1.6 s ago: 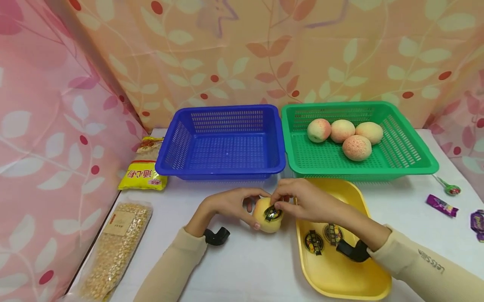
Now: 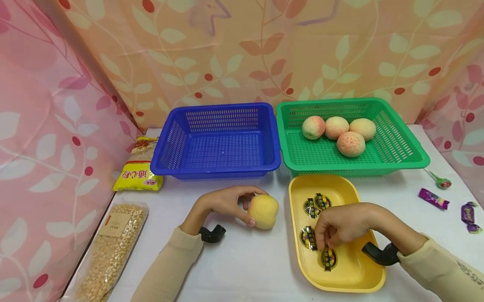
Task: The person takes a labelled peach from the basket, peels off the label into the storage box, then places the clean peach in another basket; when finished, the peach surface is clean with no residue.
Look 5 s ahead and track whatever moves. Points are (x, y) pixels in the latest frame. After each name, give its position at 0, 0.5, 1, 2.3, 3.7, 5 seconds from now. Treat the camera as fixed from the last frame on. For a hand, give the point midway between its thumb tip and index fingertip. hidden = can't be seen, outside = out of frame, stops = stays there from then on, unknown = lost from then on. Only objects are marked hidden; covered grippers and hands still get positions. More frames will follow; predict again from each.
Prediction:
yellow peach with a red blush: (263, 211) (263, 212) (263, 211) (263, 196) (330, 128) (327, 147)
left hand: (260, 213) (260, 213) (260, 213) (260, 196) (329, 126) (328, 146)
right hand: (326, 251) (329, 253) (333, 253) (413, 145) (407, 149) unknown

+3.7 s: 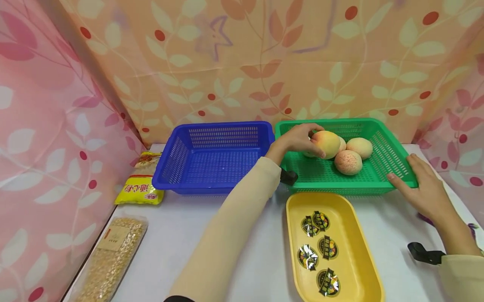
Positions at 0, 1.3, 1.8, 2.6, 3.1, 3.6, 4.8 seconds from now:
yellow peach with a red blush: (326, 144) (324, 163) (324, 163) (323, 164) (321, 165) (320, 166) (334, 175)
left hand: (325, 143) (325, 162) (324, 159) (325, 157) (324, 157) (324, 159) (328, 169)

